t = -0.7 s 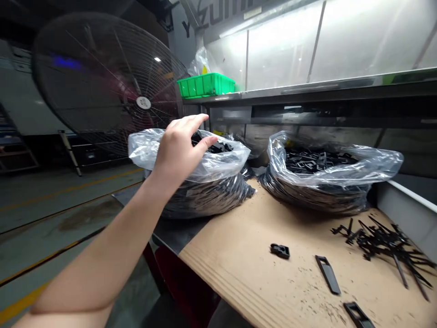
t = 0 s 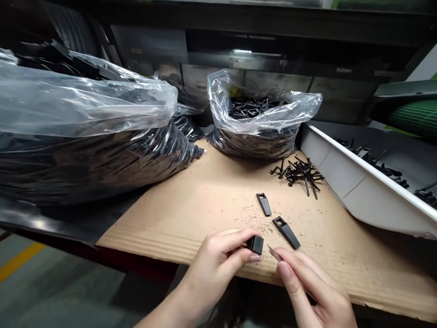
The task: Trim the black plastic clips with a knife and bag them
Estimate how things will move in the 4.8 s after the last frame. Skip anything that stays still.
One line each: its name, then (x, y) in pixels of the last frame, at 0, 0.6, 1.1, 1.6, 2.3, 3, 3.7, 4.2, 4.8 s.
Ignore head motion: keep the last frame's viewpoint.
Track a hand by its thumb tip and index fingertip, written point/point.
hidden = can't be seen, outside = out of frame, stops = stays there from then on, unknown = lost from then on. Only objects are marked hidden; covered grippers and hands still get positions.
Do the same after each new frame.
utility knife with cream handle: (277, 257) (290, 256) (269, 255) (273, 253) (280, 250) (268, 255) (277, 256) (273, 258) (285, 262)
chunky black plastic clip: (255, 244) (256, 250) (257, 252) (256, 245) (256, 243) (255, 247) (260, 254) (261, 258) (261, 246)
left hand: (255, 253)/(267, 243) (254, 257)/(268, 247) (250, 258)/(267, 247) (254, 252)/(265, 237) (262, 253)/(264, 233) (259, 251)/(266, 247) (249, 252)/(267, 251) (250, 257)/(271, 257) (263, 258)/(266, 239)
right hand: (276, 270)/(267, 256) (290, 267)/(279, 253) (271, 258)/(272, 280) (273, 273)/(269, 295) (283, 265)/(275, 251) (271, 261)/(273, 285) (278, 265)/(272, 276) (273, 260)/(293, 297) (283, 273)/(273, 265)

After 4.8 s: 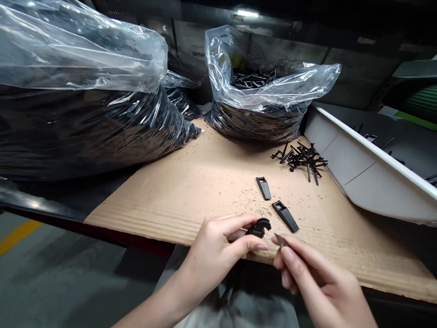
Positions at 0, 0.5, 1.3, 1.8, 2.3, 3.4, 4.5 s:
utility knife with cream handle: (284, 244) (269, 235) (303, 248) (335, 250) hidden (248, 232) (284, 250)
flat tapered black clip: (264, 189) (264, 189) (264, 189) (264, 188) (236, 217) (237, 232) (249, 238)
right hand: (281, 255)/(272, 246) (270, 249)/(262, 233) (284, 230)/(275, 224) (322, 244)/(306, 230) unknown

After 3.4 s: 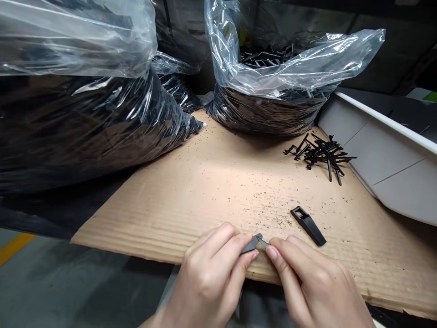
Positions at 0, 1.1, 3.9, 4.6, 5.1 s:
utility knife with cream handle: (266, 247) (323, 284) (302, 270) stops
flat tapered black clip: (251, 244) (267, 255) (271, 262) (271, 260) (263, 244)
left hand: (244, 252)/(257, 247) (265, 250)/(281, 238) (271, 247)/(267, 295) (272, 247)/(267, 291) (270, 250)/(284, 250)
right hand: (275, 251)/(270, 263) (287, 273)/(284, 287) (300, 269)/(296, 303) unknown

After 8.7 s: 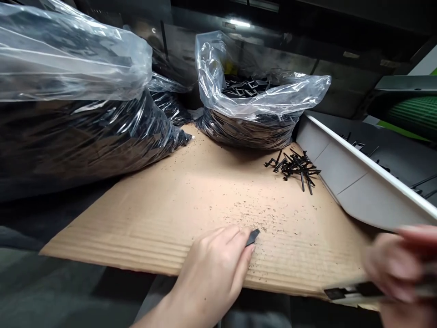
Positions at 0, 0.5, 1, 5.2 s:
flat tapered black clip: (252, 238) (252, 239) (254, 238) (255, 254)
left hand: (250, 249)/(255, 242) (250, 250)/(256, 242) (251, 251)/(258, 242) (250, 246)/(262, 261)

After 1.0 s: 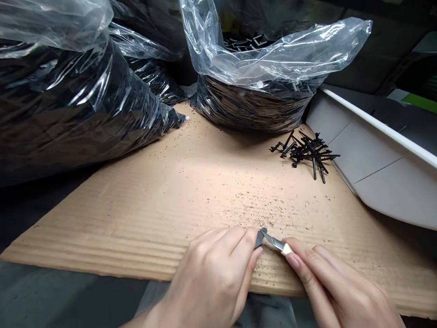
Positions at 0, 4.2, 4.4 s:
flat tapered black clip: (260, 238) (263, 260) (265, 268)
left hand: (257, 253)/(264, 239) (257, 252)/(273, 269) (259, 254)/(274, 276)

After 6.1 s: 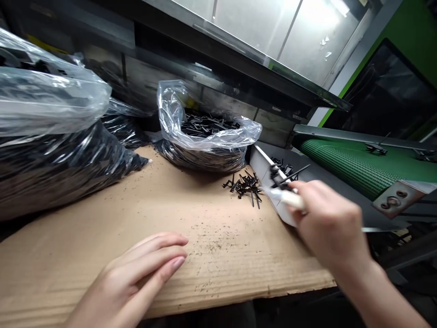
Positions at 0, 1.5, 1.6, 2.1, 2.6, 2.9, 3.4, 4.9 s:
utility knife with cream handle: (292, 200) (295, 179) (338, 173) (331, 187) (349, 162) (193, 214) (133, 236) hidden
pair of chunky black clips: hidden (181, 232) (173, 230) (157, 214) (167, 203) (165, 198) stops
black plastic sprue: hidden hidden hidden hidden (311, 173) (176, 244) hidden (248, 210)
chunky black plastic clip: hidden hidden hidden hidden hidden (149, 240) hidden (157, 236)
chunky black plastic clip: hidden hidden hidden hidden hidden (156, 266) (142, 265) (207, 268)
left hand: (178, 263)/(187, 259) (188, 246)/(185, 233) (177, 243)/(176, 230) (166, 222)/(166, 215) (178, 199)/(178, 197) (129, 218)/(139, 203) (146, 267)/(166, 252) (212, 275)/(217, 265)
right hand: (294, 196)/(290, 192) (280, 168)/(279, 166) (310, 175)/(310, 177) (326, 192)/(330, 190) (326, 157)/(322, 160) (178, 223)/(181, 238) (145, 243)/(153, 239) unknown

